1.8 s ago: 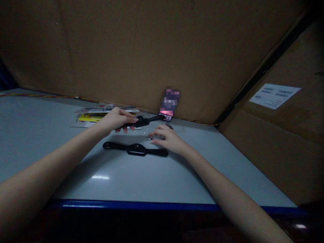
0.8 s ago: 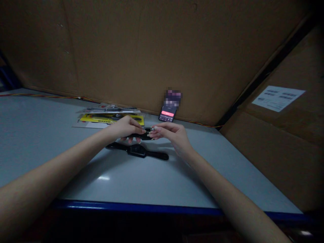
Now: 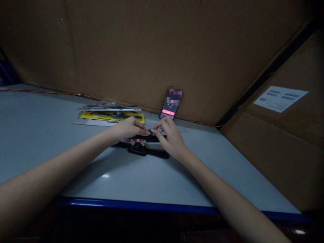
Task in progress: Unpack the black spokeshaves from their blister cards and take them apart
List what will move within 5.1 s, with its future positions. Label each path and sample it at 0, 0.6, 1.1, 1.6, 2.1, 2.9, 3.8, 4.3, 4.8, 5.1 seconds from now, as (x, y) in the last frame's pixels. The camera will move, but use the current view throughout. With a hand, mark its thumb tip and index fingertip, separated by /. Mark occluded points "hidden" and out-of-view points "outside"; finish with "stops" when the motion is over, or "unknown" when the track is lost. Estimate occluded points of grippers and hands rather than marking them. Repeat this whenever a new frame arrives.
right hand: (155, 130)/(155, 131) (157, 130)/(157, 130) (156, 130)/(161, 126) (153, 136)/(153, 129) (155, 134)/(149, 134) (152, 135)/(155, 137) (153, 134)/(157, 136) (153, 139)/(151, 136) (157, 136)/(153, 140) (158, 137)/(154, 141)

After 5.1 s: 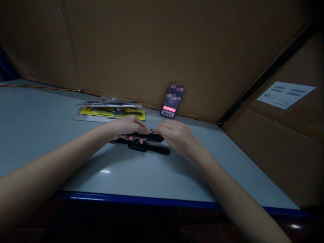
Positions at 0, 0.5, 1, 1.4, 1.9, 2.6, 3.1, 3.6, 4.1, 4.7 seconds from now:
right hand: (159, 133)/(155, 137) (156, 132)/(151, 133) (155, 132)/(152, 130) (156, 129)/(152, 129) (156, 130)/(160, 137) (160, 128)/(163, 134) (157, 134)/(155, 133) (161, 132)/(153, 131) stops

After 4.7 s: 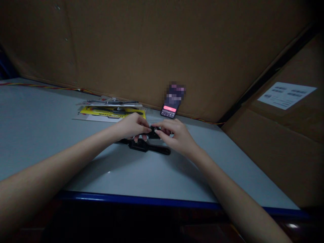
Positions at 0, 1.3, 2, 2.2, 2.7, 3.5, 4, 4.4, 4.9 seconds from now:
right hand: (158, 131)/(153, 130) (155, 139)/(157, 118) (155, 141)/(155, 120) (156, 141)/(153, 119) (159, 135)/(156, 126) (156, 142)/(154, 123) (156, 140)/(152, 124) (156, 141)/(150, 126) (155, 135)/(157, 130)

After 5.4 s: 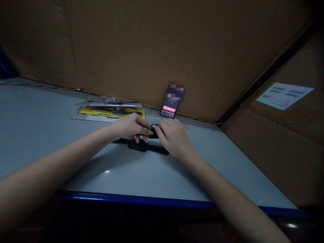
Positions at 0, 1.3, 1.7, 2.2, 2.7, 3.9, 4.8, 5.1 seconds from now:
black spokeshave: (154, 132) (149, 123) (145, 114) (136, 107) (150, 124) (160, 129) (162, 121) (170, 116)
clear plastic blister: hidden (157, 130) (158, 129) (171, 120) (156, 125) (160, 128) (164, 125) (171, 117)
left hand: (153, 134)/(152, 136) (150, 125)/(137, 130) (147, 116)/(140, 122) (136, 105)/(132, 113) (147, 121)/(143, 130) (157, 130)/(157, 133) (145, 110)/(145, 118) (128, 119)/(127, 120)
right hand: (156, 128)/(159, 132) (174, 119)/(172, 112) (166, 132)/(168, 120) (169, 129)/(170, 114) (160, 132)/(154, 121) (162, 129)/(166, 131) (169, 128)/(163, 119) (176, 122)/(173, 112)

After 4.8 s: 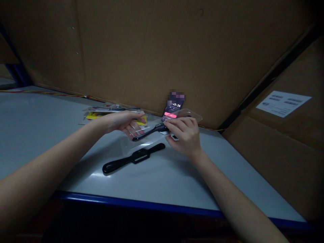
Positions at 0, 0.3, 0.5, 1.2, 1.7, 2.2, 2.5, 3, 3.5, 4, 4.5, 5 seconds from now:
black spokeshave: (162, 126) (170, 121) (173, 119) (176, 118) (175, 119) (177, 118) (176, 118) (174, 120) (174, 119) (175, 119) (176, 118) hidden
clear plastic blister: (163, 130) (170, 123) (172, 119) (176, 117) (176, 118) (178, 118) (180, 118) (181, 118) (180, 119) (181, 119) (182, 119) (172, 124)
yellow backing card: (88, 124) (88, 124) (88, 124) (115, 122) (112, 112) (111, 107) (96, 124) (100, 129) (95, 126) (94, 126) (103, 128) (126, 136)
left hand: (146, 115)/(146, 123) (129, 124)/(129, 125) (126, 124)/(126, 121) (128, 127)/(128, 129) (129, 108)/(126, 109) (127, 100)/(126, 97) (121, 118)/(121, 118) (125, 126)/(126, 127) (123, 123)/(125, 124) (124, 123)/(125, 125) (127, 121)/(128, 121) (147, 127)/(145, 124)
right hand: (169, 133)/(163, 125) (176, 127)/(172, 118) (178, 126)/(175, 117) (179, 124)/(178, 117) (179, 125)/(177, 118) (181, 124)/(179, 118) (181, 123)/(178, 114) (180, 124)/(176, 116) (181, 125)/(177, 115) (182, 124)/(177, 115) (183, 124)/(181, 114) (166, 132)/(160, 121)

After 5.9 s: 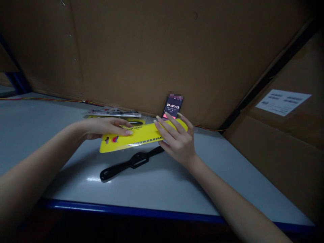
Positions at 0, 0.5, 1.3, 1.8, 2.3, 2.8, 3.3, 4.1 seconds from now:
black spokeshave: hidden hidden (153, 131) (121, 119) (114, 124) stops
black spokeshave: (139, 160) (139, 160) (139, 160) (139, 160) (139, 160) (146, 169) (147, 153) (151, 148)
clear plastic blister: hidden hidden (150, 128) (116, 118) (110, 124) stops
yellow backing card: (144, 135) (150, 134) (148, 123) (114, 117) (110, 124) stops
flat steel spokeshave blade: (171, 131) (171, 131) (171, 131) (171, 131) (171, 131) (173, 130) (174, 130) (151, 139)
left hand: (131, 134)/(134, 129) (143, 132)/(140, 138) (135, 125)/(134, 125) (104, 110)/(96, 108) (107, 112)/(97, 111) (144, 182)/(139, 170) (146, 156)/(145, 152) (152, 149)/(149, 148)
right hand: (163, 137)/(155, 124) (162, 137)/(158, 126) (158, 139)/(159, 126) (174, 123)/(175, 118) (174, 137)/(175, 135) (168, 133)/(171, 130) (169, 133)/(175, 128) (149, 142)/(152, 140)

